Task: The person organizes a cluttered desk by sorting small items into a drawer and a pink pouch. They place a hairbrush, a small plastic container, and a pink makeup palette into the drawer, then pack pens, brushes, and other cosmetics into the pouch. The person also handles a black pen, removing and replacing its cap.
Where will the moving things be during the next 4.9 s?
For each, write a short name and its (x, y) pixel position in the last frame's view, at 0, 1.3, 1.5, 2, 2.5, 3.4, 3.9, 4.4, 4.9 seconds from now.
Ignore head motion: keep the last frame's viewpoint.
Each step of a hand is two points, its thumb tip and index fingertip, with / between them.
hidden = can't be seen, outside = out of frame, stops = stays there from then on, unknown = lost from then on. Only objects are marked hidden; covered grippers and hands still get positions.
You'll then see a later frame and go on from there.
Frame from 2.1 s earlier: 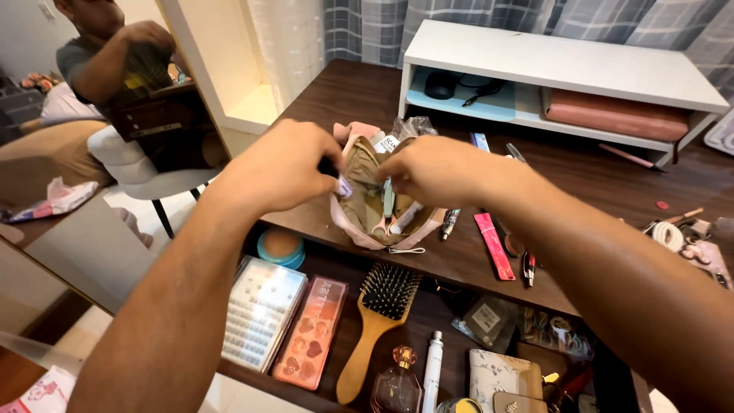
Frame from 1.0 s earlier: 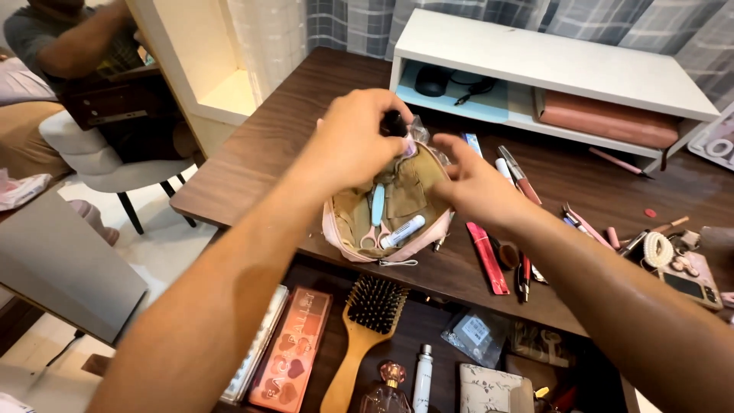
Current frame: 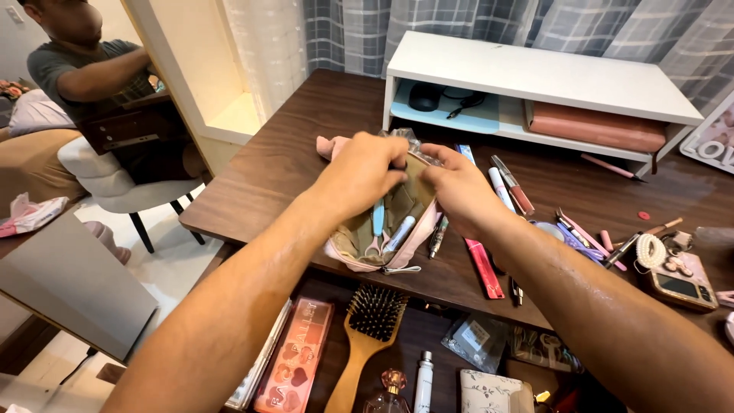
pink makeup pouch: (387, 218) (400, 227) (402, 228) (477, 228) (442, 241) stops
short white tube: (399, 234) (422, 185) (418, 191) (418, 209) stops
white tube with blue end: (501, 189) (501, 189) (501, 189) (501, 189) (481, 141) (397, 228) stops
lip gloss with silver cap: (513, 185) (513, 185) (513, 185) (524, 187) (518, 181) (504, 170) (472, 135) (367, 249) (380, 238)
black oval makeup brush: (491, 242) (491, 242) (491, 242) (491, 242) (491, 242) (491, 242) (491, 242) (491, 242) (473, 226)
left hand: (398, 177)/(402, 170) (419, 199)/(430, 183) (414, 201)/(416, 191) (438, 189)/(441, 179) (495, 141)/(449, 92) (463, 163)/(449, 156) (485, 124)/(440, 83) (377, 207)/(368, 206) (399, 175)/(384, 180)
right hand: (425, 174)/(422, 147) (453, 212)/(438, 153) (451, 207)/(446, 148) (531, 199)/(541, 212) (501, 184)/(506, 194) (547, 183)/(542, 175) (507, 183)/(510, 168) (453, 199)/(460, 165) (474, 248)/(478, 244)

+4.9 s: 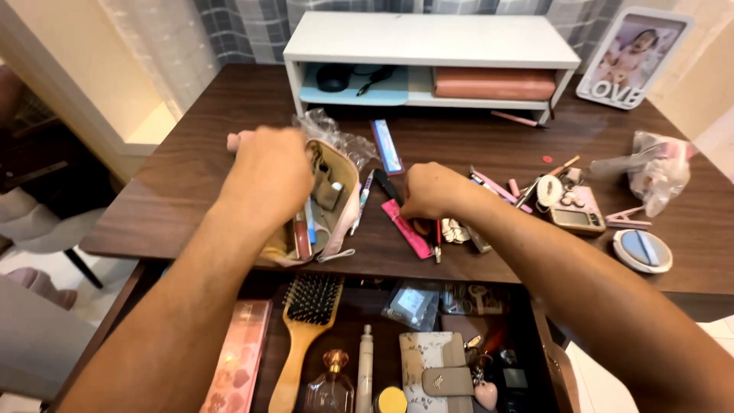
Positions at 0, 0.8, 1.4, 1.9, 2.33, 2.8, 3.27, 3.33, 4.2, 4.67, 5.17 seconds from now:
pink makeup pouch: (315, 206) (286, 204) (299, 197) (303, 202) stops
black oval makeup brush: (396, 195) (261, 159) (287, 223) (292, 212) (296, 203) stops
flat hot pink packet: (406, 228) (406, 228) (406, 228) (406, 228) (412, 213) (423, 165) (405, 223) stops
slim pink eyebrow razor: (499, 189) (499, 189) (499, 189) (499, 189) (499, 189) (499, 189) (499, 189) (499, 189) hidden hidden (248, 203)
left hand: (306, 156)/(294, 163) (264, 147)/(267, 147) (283, 182)/(283, 187) (320, 166)/(325, 172) (389, 241)/(390, 243) (414, 158)/(413, 144) (443, 161)/(449, 166) (456, 157)/(465, 165) (481, 169)/(476, 172) (496, 177)/(493, 178) (252, 230)/(236, 220)
right hand: (401, 216)/(406, 211) (297, 273)/(323, 222) (304, 273)/(320, 248) (409, 201)/(416, 196) (408, 214)/(409, 207) (468, 147)/(466, 134) (514, 178)/(519, 178) (506, 181)/(513, 181) (516, 200)/(512, 189) unknown

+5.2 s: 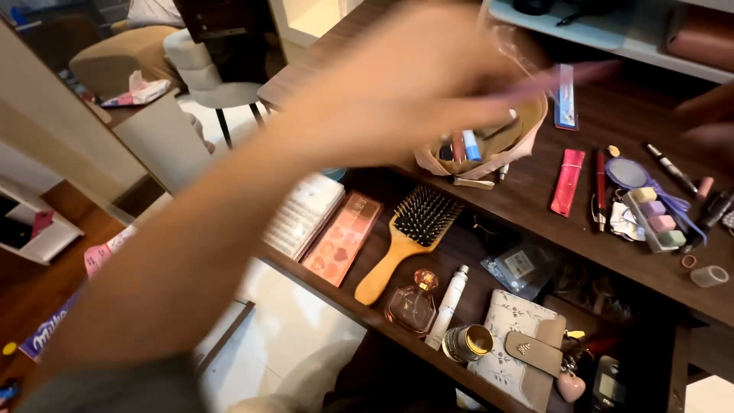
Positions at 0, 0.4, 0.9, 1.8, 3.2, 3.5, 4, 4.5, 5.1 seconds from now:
slim pink eyebrow razor: (556, 78) (312, 174) (480, 116) (500, 155) hidden hidden hidden hidden hidden
short silver and black cosmetic pencil: (671, 168) (671, 168) (671, 168) (671, 168) (671, 168) (672, 197) (707, 95) (583, 116) (463, 137)
small pink cap: (704, 187) (704, 187) (704, 187) (704, 187) (704, 187) (704, 187) outside outside outside
left hand: (518, 115)/(512, 98) (306, 185)/(312, 177) (478, 127)/(502, 67) (478, 156)/(480, 151) outside (676, 194)/(684, 192) (723, 93)/(717, 89) (460, 146)/(448, 139) (668, 235)/(678, 239)
right hand: (675, 146)/(665, 134) (633, 167)/(633, 153) (591, 143)/(605, 118) (706, 170)/(710, 145) unknown

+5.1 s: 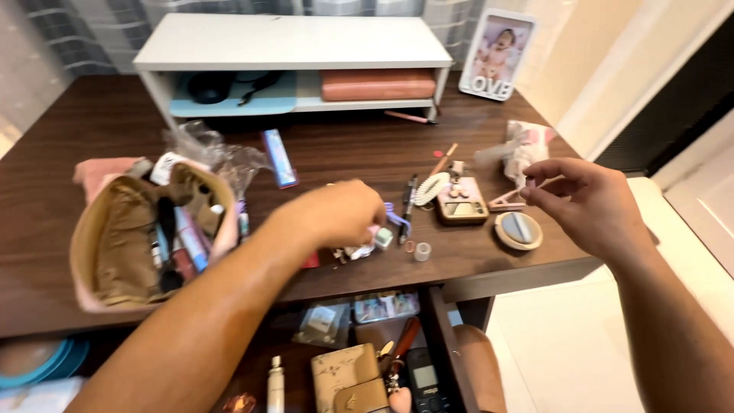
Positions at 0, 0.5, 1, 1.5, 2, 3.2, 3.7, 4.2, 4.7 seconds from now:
small pink cap: (529, 184) (564, 192) (495, 159) (449, 174) (459, 131) (426, 205) (394, 179) (350, 142) (369, 168)
thin rose gold double-ended brush: (443, 159) (461, 148) (459, 144) (412, 171) (436, 128) hidden (274, 225) stops
pink eyeliner pen: (407, 116) (407, 116) (407, 116) (407, 116) hidden (414, 116) (403, 120) (420, 104) (431, 136)
left hand: (363, 236)/(375, 231) (444, 156)/(442, 151) (433, 158)/(447, 151) (390, 181)/(401, 182) (413, 137)/(416, 146) (326, 191)/(325, 189) (429, 200)/(431, 209) (343, 136)/(345, 127) (359, 174)/(356, 163)
right hand: (529, 195)/(527, 179) (560, 202)/(559, 186) (490, 173)/(493, 153) (446, 189)/(447, 170) (473, 144)/(460, 131) (438, 127)/(429, 118) (421, 118)/(424, 124) (425, 121)/(418, 99) (415, 149)/(419, 138)

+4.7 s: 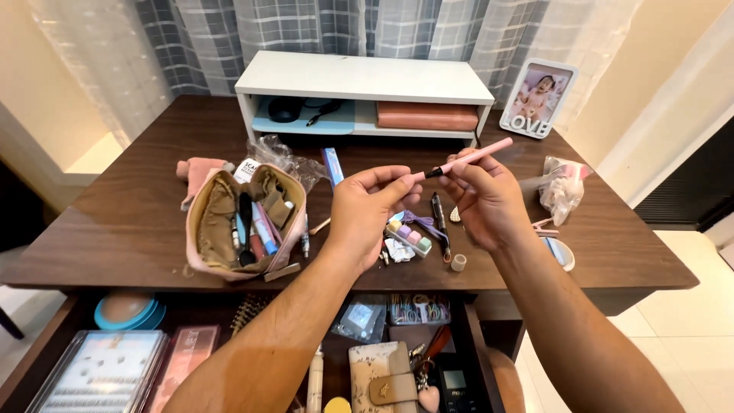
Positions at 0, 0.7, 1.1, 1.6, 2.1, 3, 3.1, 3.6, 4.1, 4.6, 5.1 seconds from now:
small pink cap: (417, 177) (400, 189) (398, 193) (396, 199) (413, 222) hidden hidden hidden hidden hidden hidden
pink eyeliner pen: (470, 157) (462, 180) (461, 184) (455, 199) (456, 213) (260, 225) stops
black pen: (440, 225) (440, 225) (440, 225) (440, 225) (440, 225) (440, 225) (440, 225) (445, 154) (434, 201) (469, 149) (491, 158)
left hand: (409, 180)/(406, 171) (396, 191)/(393, 182) (392, 198)/(391, 186) (390, 202)/(391, 188) (415, 225)/(418, 211) (416, 194)/(408, 189) (442, 195)/(429, 189) (448, 145)/(433, 156) (439, 183)/(431, 175) (465, 144)/(469, 135) (480, 146)/(493, 135)
right hand: (457, 165)/(461, 156) (443, 186)/(456, 179) (441, 190)/(456, 182) (426, 206)/(444, 198) (427, 225)/(445, 221) (463, 227)/(467, 227) (460, 228)/(464, 229) (534, 235)/(532, 230) (517, 183)/(513, 177) (496, 187)/(483, 178) (493, 187)/(481, 206)

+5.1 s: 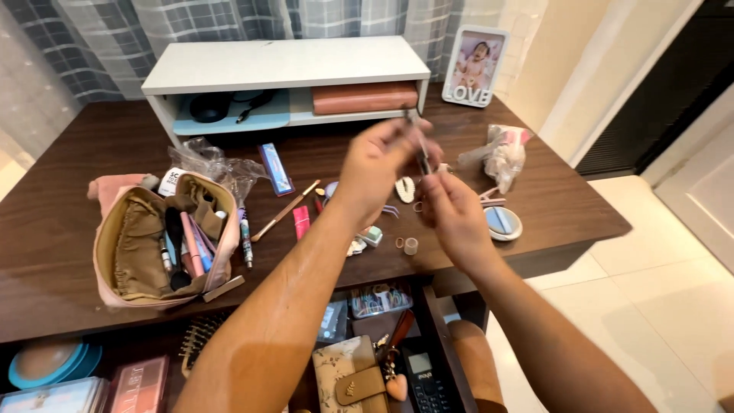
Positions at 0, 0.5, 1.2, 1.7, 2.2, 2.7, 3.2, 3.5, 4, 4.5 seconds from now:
black pen: (421, 147) (429, 163) (434, 174) (451, 207) (466, 229) (463, 228) (446, 192) (426, 185) (427, 168) (427, 167)
left hand: (411, 134)/(425, 121) (391, 125)/(410, 116) (411, 122)/(426, 121) (463, 143)/(481, 146) (494, 177)/(512, 184) (491, 181)/(512, 188) (454, 182)/(463, 153) (423, 155)/(443, 147) (422, 167)/(440, 147) (422, 167)/(441, 145)
right hand: (431, 175)/(422, 195) (458, 195)/(439, 189) (446, 213)/(429, 206) (424, 257)/(420, 244) (413, 284)/(416, 272) (415, 287)/(417, 270) (438, 223)/(432, 249) (441, 177)/(429, 160) (432, 168)/(423, 171) (435, 172)/(425, 176)

